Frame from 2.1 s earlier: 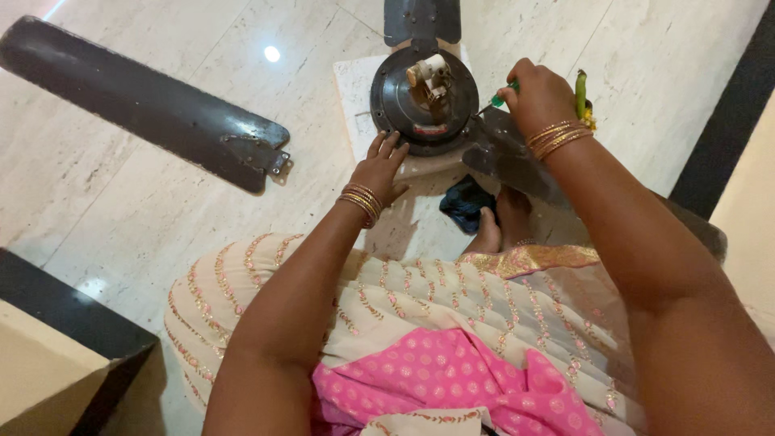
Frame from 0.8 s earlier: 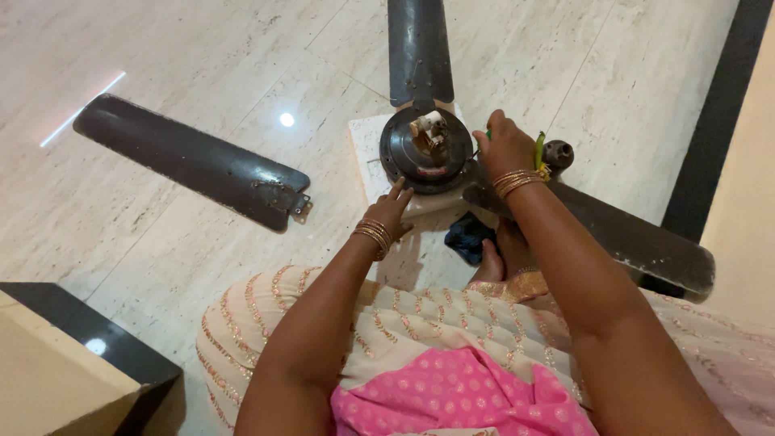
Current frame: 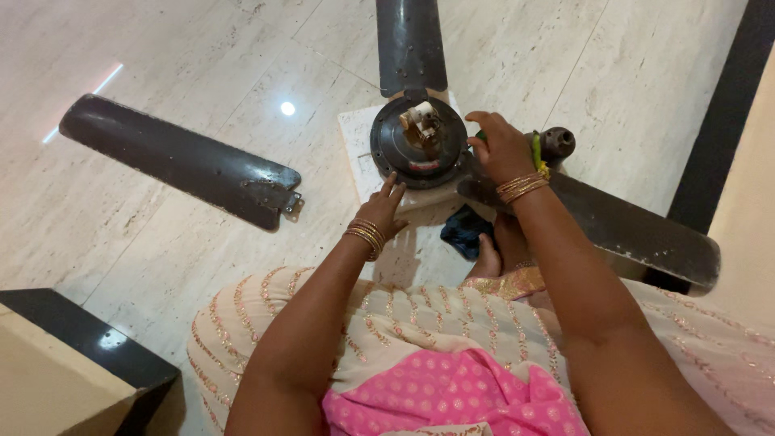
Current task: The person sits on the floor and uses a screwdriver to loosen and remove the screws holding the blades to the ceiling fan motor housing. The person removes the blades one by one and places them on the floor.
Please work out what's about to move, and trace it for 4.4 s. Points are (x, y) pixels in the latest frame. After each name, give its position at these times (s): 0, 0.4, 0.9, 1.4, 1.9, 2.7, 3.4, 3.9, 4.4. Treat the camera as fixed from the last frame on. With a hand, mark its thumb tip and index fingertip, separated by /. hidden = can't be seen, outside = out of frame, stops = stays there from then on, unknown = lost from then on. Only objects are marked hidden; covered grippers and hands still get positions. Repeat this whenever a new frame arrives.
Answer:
left hand: (405, 226)/(403, 185) (407, 228)/(405, 185) (407, 229)/(405, 186) (409, 229)/(406, 186) (408, 230)/(405, 187) (407, 230)/(406, 190) (408, 232)/(406, 197) stops
right hand: (470, 137)/(473, 116) (485, 130)/(498, 117) (478, 138)/(486, 123) (487, 131)/(499, 116) (489, 129)/(504, 110) (471, 135)/(477, 123) (482, 122)/(494, 130) (489, 132)/(480, 131) (482, 130)/(504, 129)

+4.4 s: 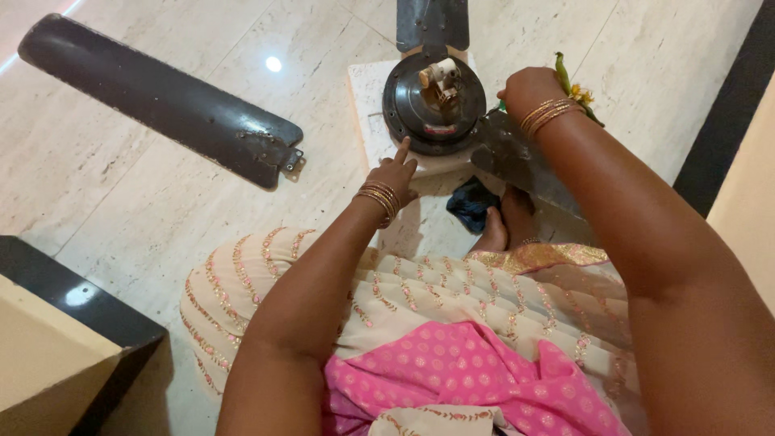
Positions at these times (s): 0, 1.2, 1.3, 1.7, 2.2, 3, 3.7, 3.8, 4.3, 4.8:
right hand: (498, 97)/(520, 99) (508, 92)/(524, 87) (508, 92)/(524, 87) (504, 96)/(516, 85) (505, 100)/(521, 84) (501, 98)/(511, 78) (500, 99)/(508, 87) (503, 100)/(510, 84) (503, 97)/(514, 82) (515, 103)/(521, 71)

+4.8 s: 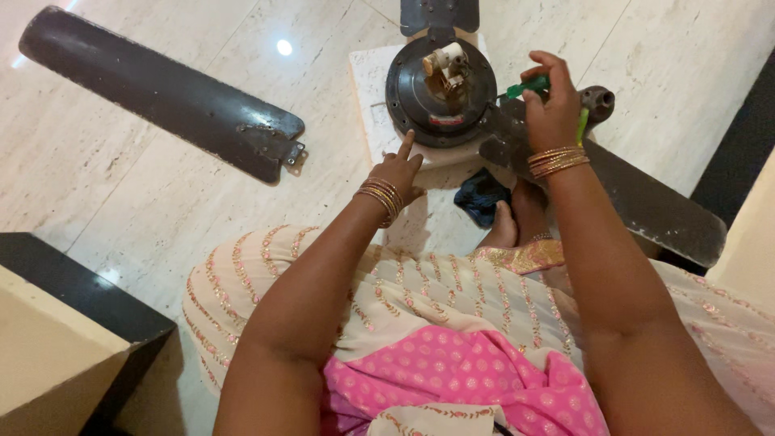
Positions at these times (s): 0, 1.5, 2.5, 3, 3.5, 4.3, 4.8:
right hand: (526, 90)/(533, 55) (520, 77)/(541, 60) (525, 71)/(540, 46) (531, 74)/(538, 49) (540, 72)/(547, 47) (543, 77)/(549, 57) (538, 83)/(551, 66)

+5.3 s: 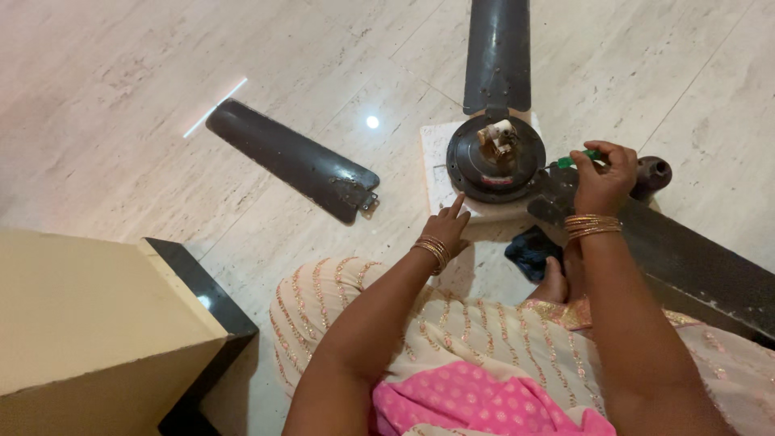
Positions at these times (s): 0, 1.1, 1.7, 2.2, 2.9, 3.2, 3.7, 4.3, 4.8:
green-handled screwdriver: (569, 161) (576, 164) (572, 167) (593, 158) (572, 164) (571, 165) (574, 161) (557, 163) (576, 164)
left hand: (467, 247)/(468, 213) (453, 258)/(460, 224) (447, 242)/(438, 204) (450, 256)/(442, 217) (448, 257)/(447, 222) (448, 259)/(447, 227) (449, 259)/(447, 233) stops
right hand: (573, 150)/(589, 146) (584, 162)/(592, 148) (565, 161)/(574, 154) (601, 152)/(608, 148) (581, 156)/(586, 157) (578, 157)/(586, 156) (574, 150)/(589, 149) (559, 161)/(561, 147) (578, 154)/(596, 145)

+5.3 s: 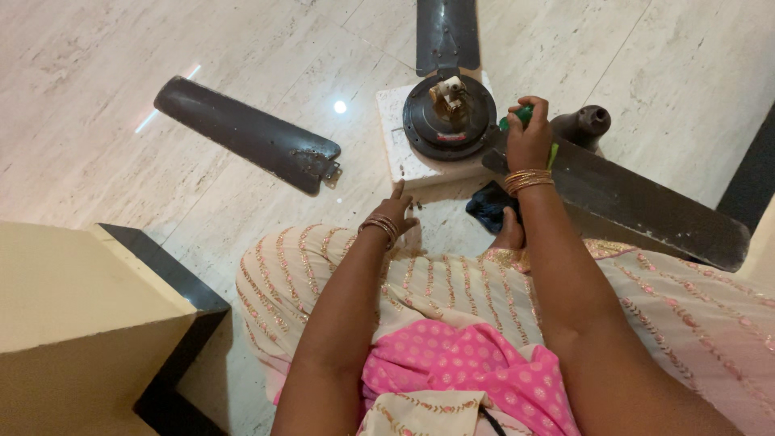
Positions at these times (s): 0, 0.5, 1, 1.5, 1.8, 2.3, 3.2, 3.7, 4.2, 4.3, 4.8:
green-handled screwdriver: (513, 119) (509, 119) (512, 121) hidden hidden hidden (521, 105) (519, 109) (524, 105) (519, 109) (511, 109)
small metal screw: hidden hidden hidden (492, 136) (467, 163) (432, 201) (420, 216) stops
left hand: (414, 225)/(410, 201) (415, 225)/(411, 200) (416, 224)/(411, 201) (420, 219)/(414, 201) (416, 203)/(409, 183) (415, 189)/(406, 175) (428, 202)/(431, 157) (433, 201)/(432, 156) stops
right hand: (511, 114)/(521, 102) (507, 120)/(514, 104) (514, 127)/(510, 108) (498, 134)/(506, 127) (490, 144)/(497, 140) (433, 210)/(432, 203) (518, 92)/(530, 90) (518, 95)/(532, 92) (520, 92)/(533, 88) (519, 95)/(532, 86) (507, 98)/(524, 90)

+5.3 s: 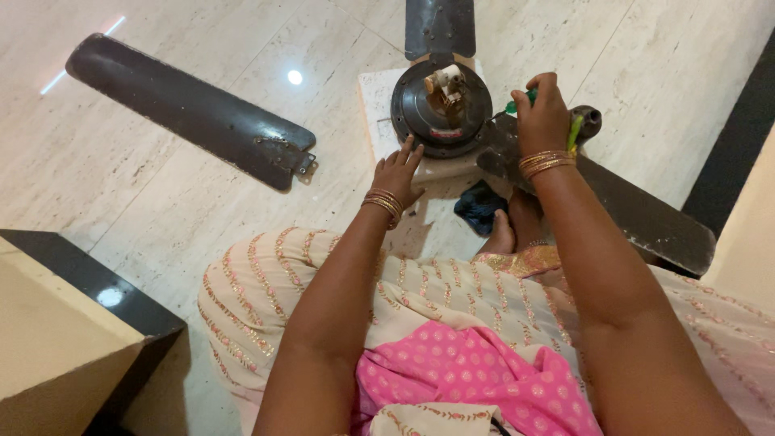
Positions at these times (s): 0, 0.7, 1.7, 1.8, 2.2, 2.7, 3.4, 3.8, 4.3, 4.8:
green-handled screwdriver: (518, 103) (507, 104) (491, 115) (490, 117) (483, 121) (477, 113) (433, 144) (418, 129) stops
small metal screw: (490, 120) (490, 117) (478, 125) (477, 125) (472, 128) (469, 124) (478, 124) (482, 124) stops
left hand: (424, 193)/(422, 145) (421, 195)/(422, 146) (404, 205)/(405, 157) (404, 205)/(405, 157) (402, 206)/(402, 158) (406, 204)/(404, 157) (419, 161)/(417, 154) (409, 152)/(408, 148) stops
right hand: (515, 91)/(534, 87) (511, 101)/(514, 93) unknown

